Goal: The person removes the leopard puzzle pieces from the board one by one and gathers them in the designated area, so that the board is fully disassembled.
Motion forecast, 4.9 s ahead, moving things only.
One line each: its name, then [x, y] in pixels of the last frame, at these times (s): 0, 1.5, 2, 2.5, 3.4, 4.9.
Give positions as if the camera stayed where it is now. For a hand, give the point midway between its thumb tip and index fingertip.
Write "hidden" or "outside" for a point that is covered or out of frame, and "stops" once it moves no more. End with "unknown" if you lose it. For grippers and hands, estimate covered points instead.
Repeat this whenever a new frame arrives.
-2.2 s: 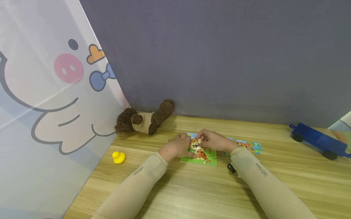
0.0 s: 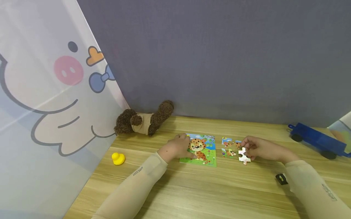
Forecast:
left hand: [193, 150] [200, 146] [200, 149] [201, 150] unknown
right hand: [246, 153] [216, 139] [205, 143] [204, 149] stops

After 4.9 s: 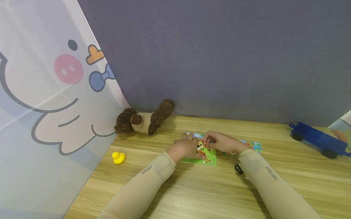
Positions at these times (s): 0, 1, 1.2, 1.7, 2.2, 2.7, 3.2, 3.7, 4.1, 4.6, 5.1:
blue and green puzzle piece: [209, 149] [208, 148] [209, 146] [227, 139] [255, 151] [260, 159] stops
right hand: [206, 147] [206, 145] [209, 140] [229, 135] [256, 147] [260, 156] [258, 156] [259, 154] [252, 140] [214, 135] [191, 144]

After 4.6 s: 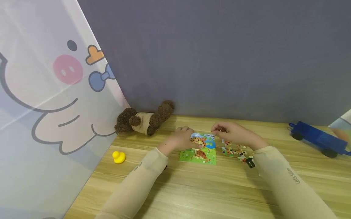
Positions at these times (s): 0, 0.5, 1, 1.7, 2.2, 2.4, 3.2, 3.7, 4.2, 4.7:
left hand: [198, 141] [186, 150] [186, 151] unknown
right hand: [214, 135] [190, 143] [187, 151] [187, 157] [188, 157] [187, 156] [187, 156] [187, 157] [186, 155] [187, 152]

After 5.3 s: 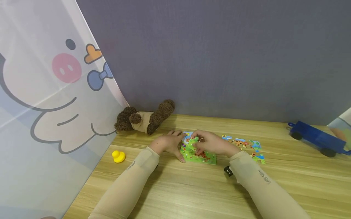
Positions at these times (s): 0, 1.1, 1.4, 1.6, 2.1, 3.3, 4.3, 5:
green grass corner puzzle piece: [192, 145] [226, 159] [229, 164] stops
right hand: [192, 145] [225, 159] [227, 164] [226, 164] [226, 155] [198, 144] [195, 152] [195, 156]

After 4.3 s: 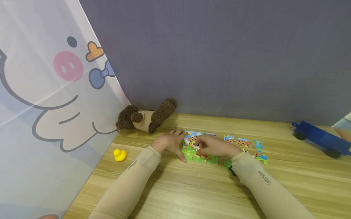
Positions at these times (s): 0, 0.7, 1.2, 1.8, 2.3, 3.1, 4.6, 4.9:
leopard body puzzle piece: [201, 156] [200, 156] [199, 155] [199, 155] [199, 154] [200, 153] [213, 145] [225, 148]
right hand: [196, 152] [196, 156] [196, 156] [196, 158] [196, 157] [197, 155] [211, 143] [225, 146]

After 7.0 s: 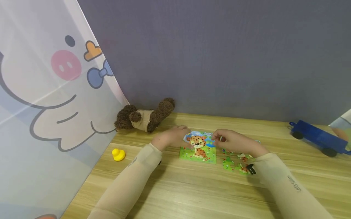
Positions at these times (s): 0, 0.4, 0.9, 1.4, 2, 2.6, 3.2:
left hand: [193, 141] [203, 152] stops
right hand: [215, 145] [206, 150] [206, 155] [207, 157] stops

